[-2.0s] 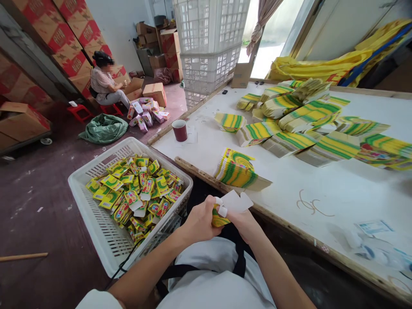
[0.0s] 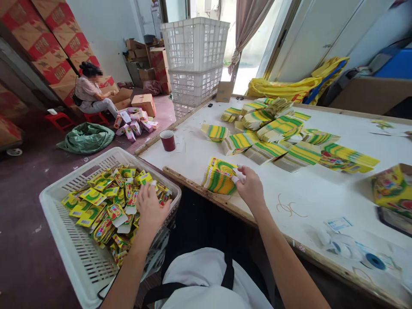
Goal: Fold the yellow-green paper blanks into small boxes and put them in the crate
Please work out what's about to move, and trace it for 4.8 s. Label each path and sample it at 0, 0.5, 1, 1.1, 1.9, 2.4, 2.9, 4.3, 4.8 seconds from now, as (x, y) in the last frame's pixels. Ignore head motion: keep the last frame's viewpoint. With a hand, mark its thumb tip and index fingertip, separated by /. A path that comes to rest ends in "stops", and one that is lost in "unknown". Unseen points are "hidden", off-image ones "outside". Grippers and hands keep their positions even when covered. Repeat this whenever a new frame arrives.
yellow-green paper box: (225, 168) (197, 187) (183, 209) (187, 210) (207, 214) (207, 208) (206, 208) (204, 212) (204, 214)
left hand: (170, 199)/(160, 184) (194, 209)/(195, 191) (169, 201)/(188, 198) (171, 200)/(190, 197) (214, 238)/(207, 207) (209, 228)/(199, 196) (210, 230)/(198, 195) (202, 226)/(203, 206) (202, 227)/(203, 207)
right hand: (233, 178)/(233, 171) (207, 202)/(212, 188) (180, 233)/(187, 215) (186, 228)/(193, 213) (218, 213)/(206, 216) (223, 208)/(219, 203) (222, 211)/(209, 216) (213, 217)/(204, 209) (210, 222)/(203, 216)

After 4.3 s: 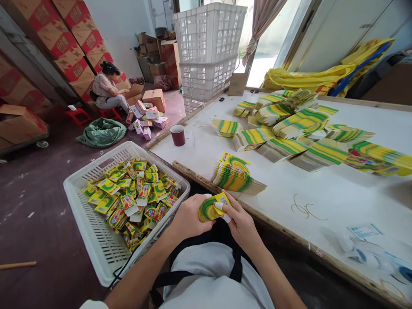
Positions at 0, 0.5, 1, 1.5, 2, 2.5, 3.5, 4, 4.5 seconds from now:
yellow-green paper box: hidden hidden hidden (235, 163) (193, 193) (198, 204) (211, 214) (215, 202) (217, 213)
left hand: (211, 221)/(212, 201) (211, 221)/(212, 202) (212, 219)/(212, 200) (185, 193)/(176, 179) (188, 196)/(197, 183) (188, 198)/(199, 188) (198, 201)/(204, 189) (220, 223)/(211, 192) (223, 227)/(216, 194)
right hand: (222, 212)/(213, 204) (219, 217)/(212, 211) (221, 213)/(217, 193) (246, 173)/(245, 165) (202, 208)/(209, 192) (198, 219)/(203, 208) (232, 212)/(222, 216) (227, 210)/(232, 203) (236, 207)/(216, 210)

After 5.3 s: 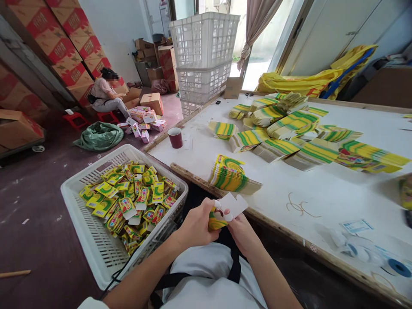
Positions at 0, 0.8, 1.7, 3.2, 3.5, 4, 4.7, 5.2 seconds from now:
yellow-green paper box: (222, 214) (212, 207) (158, 180) stops
yellow-green paper box: hidden hidden (230, 166) (213, 198) (215, 201) (217, 201) (214, 208) (210, 208)
left hand: (216, 228)/(219, 207) (209, 220)/(209, 201) (185, 194)/(177, 180) (220, 217)/(211, 197) (219, 219)/(207, 190) (221, 219)/(210, 189) (214, 224)/(215, 201) (212, 219)/(208, 198)
right hand: (225, 207)/(216, 201) (223, 212)/(215, 204) (240, 174)/(240, 166) (223, 211)/(213, 204) (229, 201)/(231, 199) (231, 204)/(218, 202) (215, 213)/(211, 196) (214, 214)/(211, 213)

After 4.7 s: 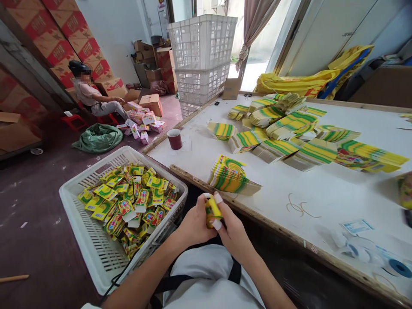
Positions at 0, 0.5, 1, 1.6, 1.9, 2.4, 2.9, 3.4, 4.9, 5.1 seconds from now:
yellow-green paper box: hidden hidden hidden hidden hidden hidden (233, 166) (199, 187) (216, 207) (212, 211)
left hand: (214, 227)/(214, 203) (211, 221)/(207, 200) (212, 224)/(210, 198) (203, 196)/(197, 192) (206, 201)/(197, 195) (207, 200)/(203, 196) (156, 186)/(147, 183) (194, 199)/(200, 184) (217, 224)/(211, 197) (219, 221)/(209, 193)
right hand: (214, 215)/(210, 198) (214, 217)/(210, 216) (214, 221)/(211, 219) (221, 209)/(218, 203) (218, 215)/(214, 212) (219, 209)/(221, 187) (244, 175)/(243, 166) (215, 201)/(218, 188) (227, 197)/(220, 193) (214, 207)/(206, 209)

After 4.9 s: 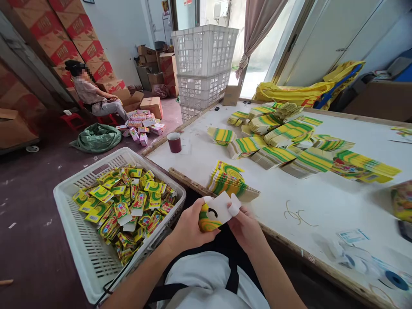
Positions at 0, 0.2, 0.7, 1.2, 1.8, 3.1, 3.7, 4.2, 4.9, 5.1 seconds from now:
yellow-green paper box: hidden hidden hidden hidden hidden hidden hidden hidden (228, 173) (201, 190)
left hand: (216, 230)/(210, 202) (218, 227)/(209, 198) (210, 218)/(213, 199) (213, 221)/(210, 199) (210, 229)/(212, 213) (203, 203)/(194, 201) (204, 205)/(196, 201) (200, 201)/(197, 198) (178, 187)/(172, 175) (204, 194)/(207, 184)
right hand: (227, 203)/(220, 199) (213, 213)/(205, 215) (221, 213)/(219, 210) (226, 220)/(223, 217) (217, 221)/(212, 211) (227, 220)/(218, 214) (226, 223)/(216, 218) (218, 217)/(222, 197) (234, 188)/(239, 176) (209, 208)/(218, 194)

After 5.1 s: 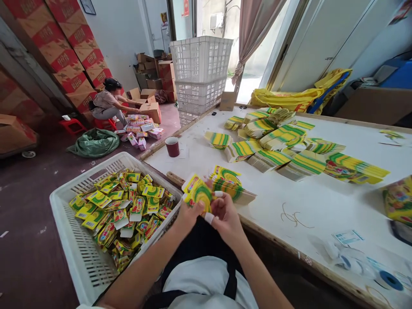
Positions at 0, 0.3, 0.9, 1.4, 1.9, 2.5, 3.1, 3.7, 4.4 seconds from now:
yellow-green paper box: (198, 193) (193, 202) (217, 211) (213, 200) (227, 217) (227, 217) (221, 224) (216, 217) (146, 182)
left hand: (200, 197)/(203, 187) (202, 194)/(200, 197) (210, 205)/(212, 192) (222, 218)/(211, 196) (233, 237)/(221, 206) (225, 231)/(220, 210) (221, 237)/(224, 216) (215, 231)/(213, 206) (184, 197)/(172, 179)
right hand: (205, 211)/(214, 198) (193, 228)/(197, 211) (235, 217)/(224, 214) (223, 220)/(217, 216) (233, 206)/(228, 209) (224, 207)/(217, 200) (220, 224)/(217, 203) (227, 226)/(219, 223) (237, 184)/(236, 176)

